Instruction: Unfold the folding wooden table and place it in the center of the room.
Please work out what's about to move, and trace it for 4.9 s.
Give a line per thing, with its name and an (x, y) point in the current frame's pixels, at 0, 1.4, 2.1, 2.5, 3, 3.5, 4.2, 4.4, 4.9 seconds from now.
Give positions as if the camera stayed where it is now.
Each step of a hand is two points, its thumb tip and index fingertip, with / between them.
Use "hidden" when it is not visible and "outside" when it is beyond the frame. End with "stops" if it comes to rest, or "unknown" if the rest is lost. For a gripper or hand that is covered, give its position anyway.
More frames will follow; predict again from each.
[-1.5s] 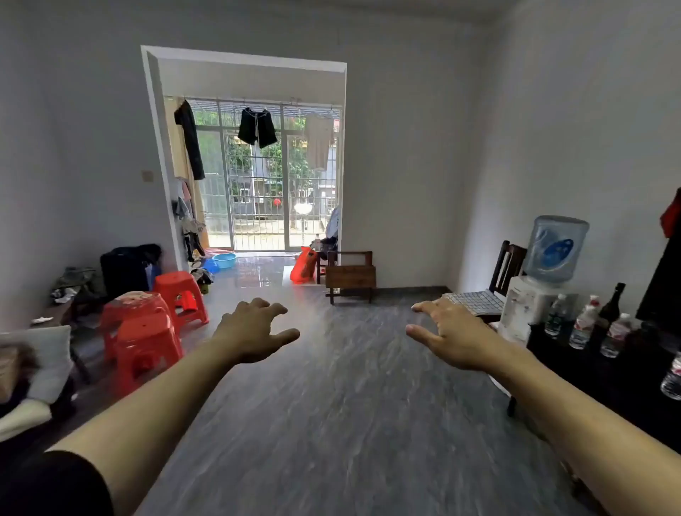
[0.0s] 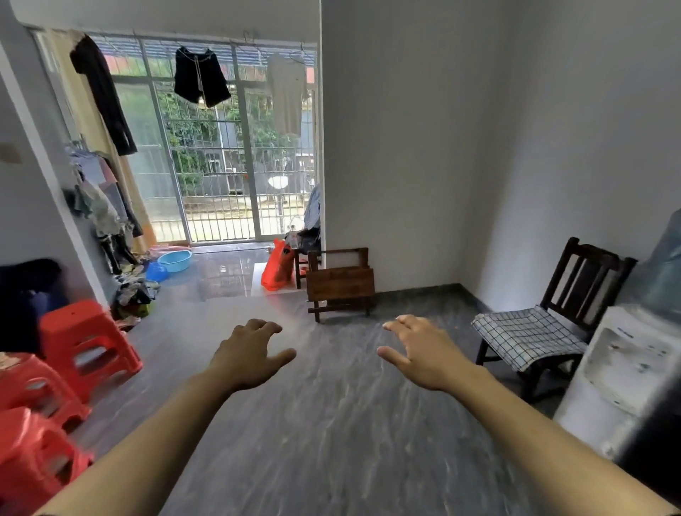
left hand: (296, 351)/(281, 328) (326, 220)/(322, 216) (330, 214)/(327, 212) (330, 217)/(327, 215) (334, 225)/(329, 226) (331, 247)/(326, 244) (327, 258)/(323, 252) (327, 257)/(323, 253) (334, 255)/(334, 255)
right hand: (378, 345)/(385, 319) (358, 220)/(363, 215) (347, 213)/(350, 209) (347, 215)/(350, 214) (350, 226)/(351, 227) (347, 243)/(349, 243) (344, 252)/(348, 251) stops

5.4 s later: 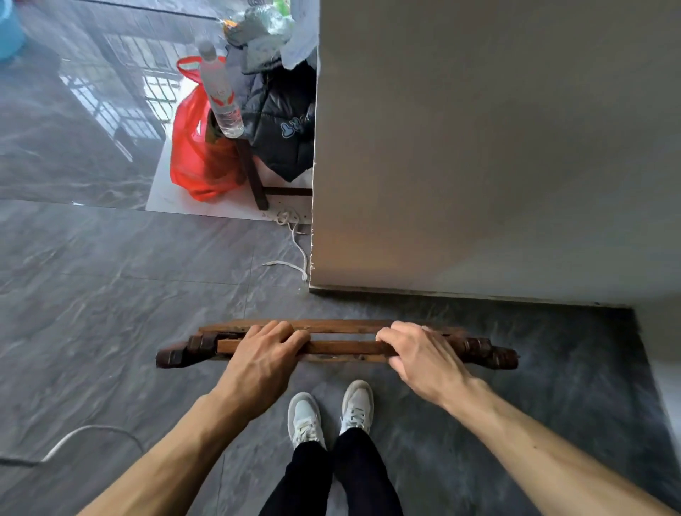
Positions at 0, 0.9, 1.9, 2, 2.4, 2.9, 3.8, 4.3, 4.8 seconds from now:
folding wooden table: (338, 346) (172, 514) hidden hidden outside outside outside outside outside

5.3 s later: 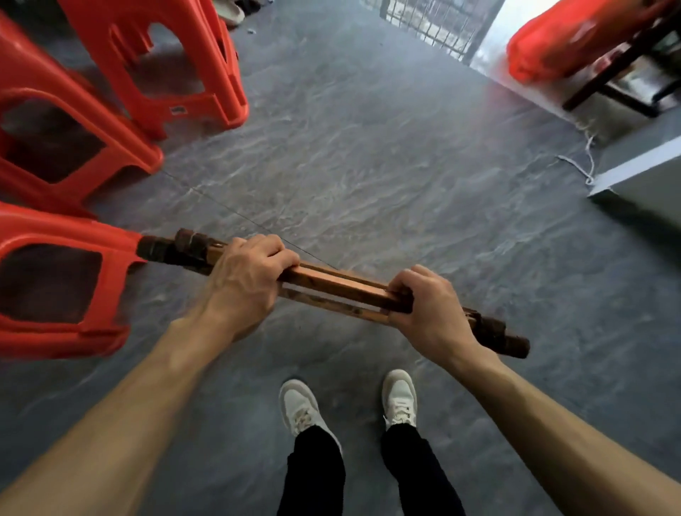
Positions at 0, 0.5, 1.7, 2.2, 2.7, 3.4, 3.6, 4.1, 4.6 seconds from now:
folding wooden table: (335, 290) (358, 308) (389, 304) (383, 343) (421, 365) (414, 343) (412, 341) (427, 350) (432, 353)
left hand: (276, 276)/(292, 263) (313, 278)/(326, 273) (402, 337)/(382, 305) (466, 380)/(440, 349) (504, 431)/(474, 409) (493, 391)/(456, 391) (474, 373)/(439, 376) (455, 374)/(438, 378) (434, 418)/(432, 420)
right hand: (383, 312)/(388, 297) (396, 333)/(402, 321) (447, 338)/(411, 300) (468, 373)/(438, 345) (515, 419)/(486, 353) (504, 378)/(471, 336) (477, 378)/(458, 341) (452, 360)/(446, 342) (474, 318)/(476, 310)

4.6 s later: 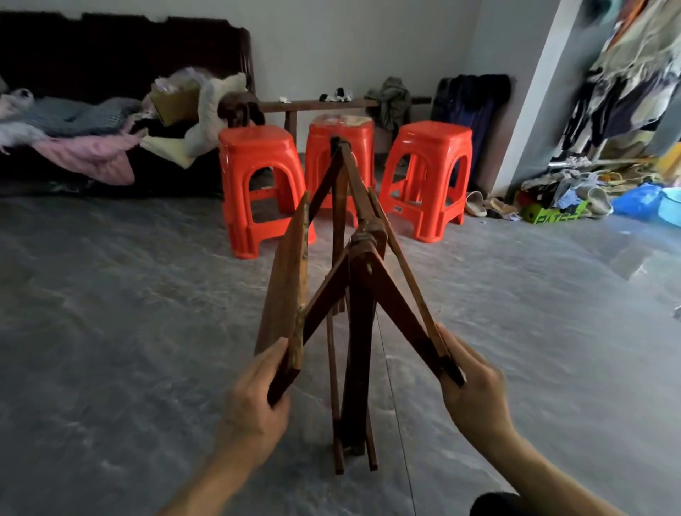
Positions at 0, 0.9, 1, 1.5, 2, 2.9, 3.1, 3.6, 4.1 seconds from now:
folding wooden table: (354, 282) (344, 228) (347, 226) (344, 198) (344, 169) (349, 140) (324, 145) (255, 229) (279, 281)
left hand: (284, 395)/(284, 338) (174, 318)/(206, 261) (165, 307)/(202, 252) (118, 264)/(180, 211) (78, 218)/(164, 173) (223, 166)/(306, 150) (243, 196)/(307, 171) (210, 303)/(266, 251) (279, 403)/(306, 344)
right hand: (438, 370)/(439, 323) (465, 326)/(447, 274) (477, 316)/(453, 263) (536, 226)/(494, 190) (568, 184)/(509, 167) (508, 145)/(450, 153) (435, 186)/(384, 173) (316, 283)/(305, 283) (352, 393)/(310, 331)

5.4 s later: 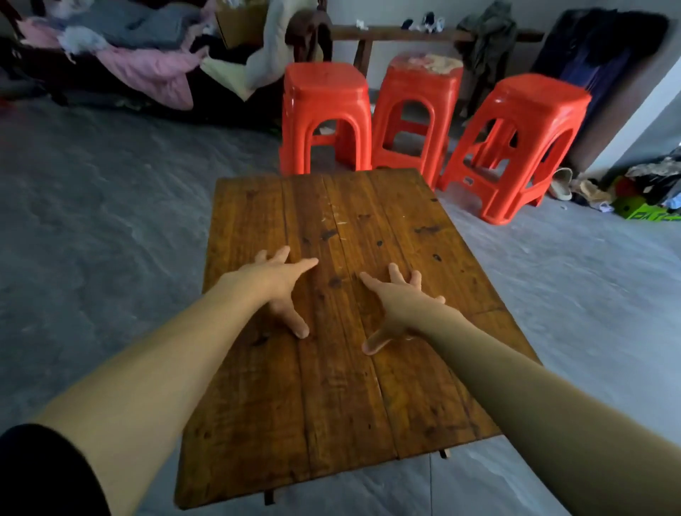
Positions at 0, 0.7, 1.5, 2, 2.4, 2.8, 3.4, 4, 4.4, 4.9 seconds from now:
folding wooden table: (349, 298) (341, 268) (341, 268) (341, 268) (340, 263) (335, 246) (242, 265) (20, 341) outside outside
left hand: (305, 336)/(312, 254) (309, 323)/(313, 248) (222, 271)/(282, 236) (208, 263)/(276, 241) (212, 254)/(267, 254) (211, 233)/(261, 233) (95, 252)/(150, 256) outside outside outside
right hand: (363, 350)/(359, 274) (362, 343)/(356, 262) (353, 333)/(364, 258) (263, 335)/(340, 315) (207, 379)/(281, 324) (200, 369)/(267, 312) (6, 455)/(125, 365) outside outside outside

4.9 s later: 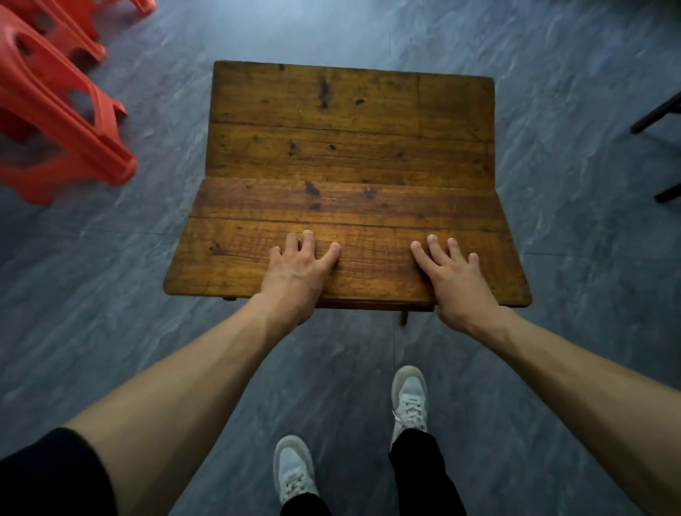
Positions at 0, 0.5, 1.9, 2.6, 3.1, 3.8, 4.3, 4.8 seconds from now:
folding wooden table: (350, 186) (319, 271) outside (295, 489) (285, 504) outside outside (287, 508)
left hand: (300, 298)/(334, 239) (266, 389)/(300, 331) outside outside outside outside outside outside
right hand: (445, 288)/(419, 237) (429, 377)/(396, 321) outside outside outside outside outside outside

